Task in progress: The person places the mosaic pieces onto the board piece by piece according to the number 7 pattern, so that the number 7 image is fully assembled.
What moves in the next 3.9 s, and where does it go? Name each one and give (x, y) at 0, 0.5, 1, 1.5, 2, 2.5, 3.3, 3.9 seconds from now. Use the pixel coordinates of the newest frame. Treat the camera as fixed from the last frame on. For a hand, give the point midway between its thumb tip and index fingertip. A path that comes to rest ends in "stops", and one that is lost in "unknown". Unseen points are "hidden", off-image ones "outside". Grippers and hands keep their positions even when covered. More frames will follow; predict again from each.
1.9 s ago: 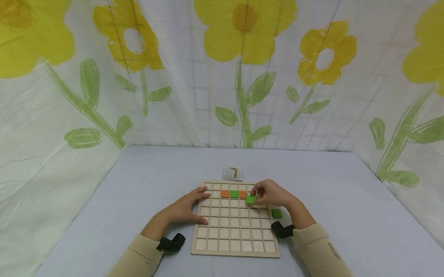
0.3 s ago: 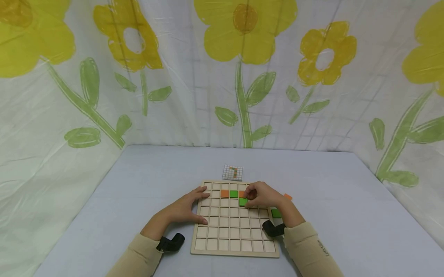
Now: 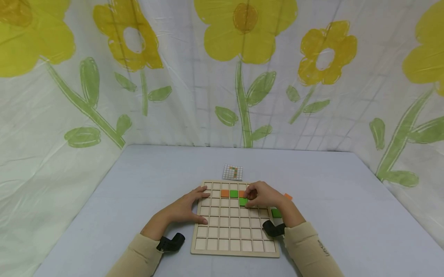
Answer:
right hand: (241, 203) (241, 204) (241, 203) (242, 204) (241, 204) (243, 199) (271, 193) (286, 196)

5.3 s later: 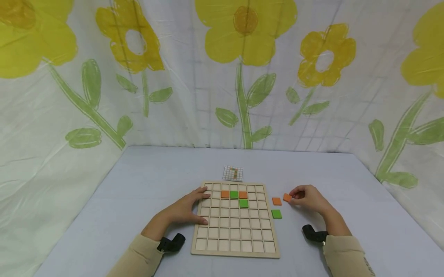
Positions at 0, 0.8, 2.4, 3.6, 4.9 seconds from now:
orange square tile: (287, 198) (277, 197) (244, 208) (244, 211) (244, 212)
right hand: (287, 200) (276, 197) (243, 209) (243, 214) (263, 207)

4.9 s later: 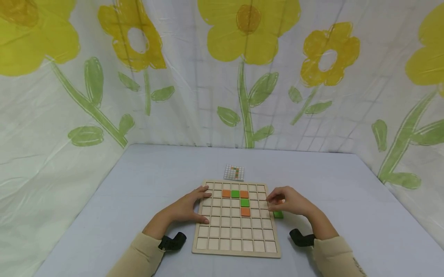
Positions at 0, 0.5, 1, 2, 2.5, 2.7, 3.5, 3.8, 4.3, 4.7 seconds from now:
green square tile: (278, 214) (278, 214) (277, 213) (278, 212) (272, 210) (266, 212) (249, 216) (246, 218) stops
right hand: (265, 206) (274, 211) (276, 214) (277, 214) (271, 211) (265, 213) (248, 218) (245, 220) (245, 222) unknown

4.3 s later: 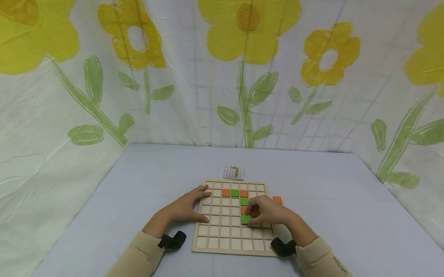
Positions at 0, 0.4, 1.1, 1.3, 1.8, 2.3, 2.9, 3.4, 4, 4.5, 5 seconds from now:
orange square tile: (277, 200) (277, 200) (277, 200) (277, 200) (277, 200) (278, 200) (278, 200) (278, 201) (273, 202) (264, 206) (256, 215)

